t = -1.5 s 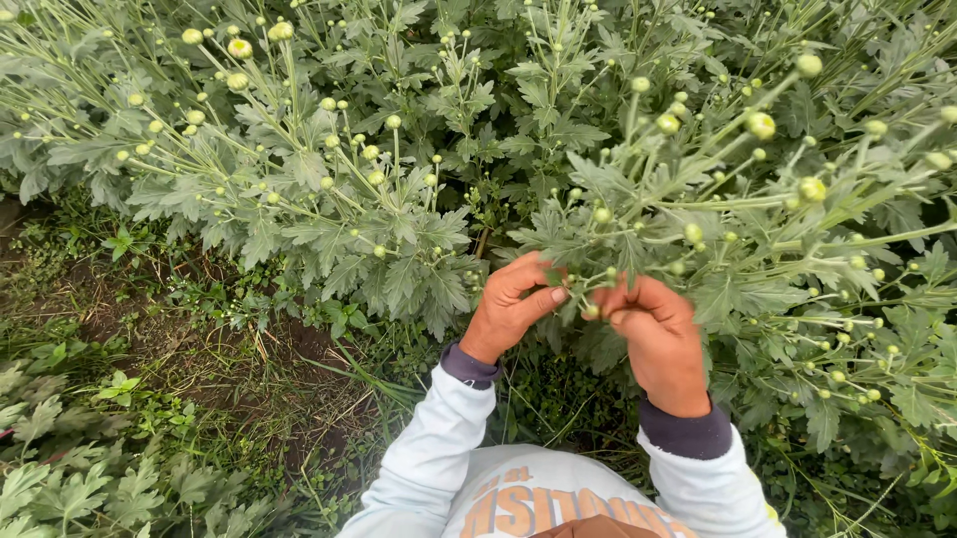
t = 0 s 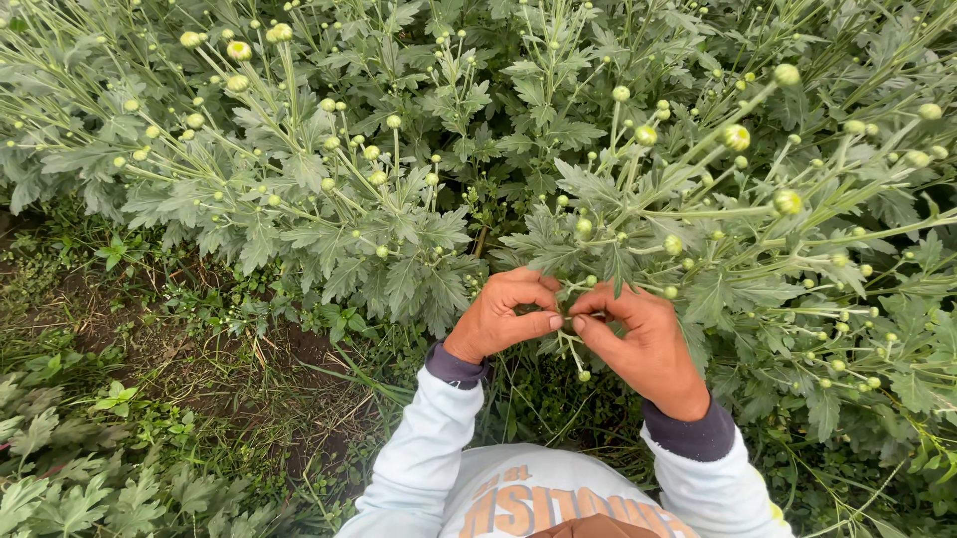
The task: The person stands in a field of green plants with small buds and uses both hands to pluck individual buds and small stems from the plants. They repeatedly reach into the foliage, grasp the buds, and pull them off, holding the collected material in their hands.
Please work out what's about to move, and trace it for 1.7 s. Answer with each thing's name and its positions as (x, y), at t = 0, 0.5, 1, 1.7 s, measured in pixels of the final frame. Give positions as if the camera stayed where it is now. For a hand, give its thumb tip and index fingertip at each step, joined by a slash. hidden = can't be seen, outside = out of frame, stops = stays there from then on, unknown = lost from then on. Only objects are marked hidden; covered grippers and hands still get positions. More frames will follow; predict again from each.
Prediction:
leafy plant stalk with buds: (628, 217) (637, 203) (666, 187) (652, 188)
left hand: (564, 317)/(554, 319) (556, 296)/(548, 307) (598, 226)/(608, 222) (594, 240)/(603, 256)
right hand: (574, 316)/(569, 317) (601, 309)/(591, 313) (652, 247)/(641, 228) (635, 251)/(630, 258)

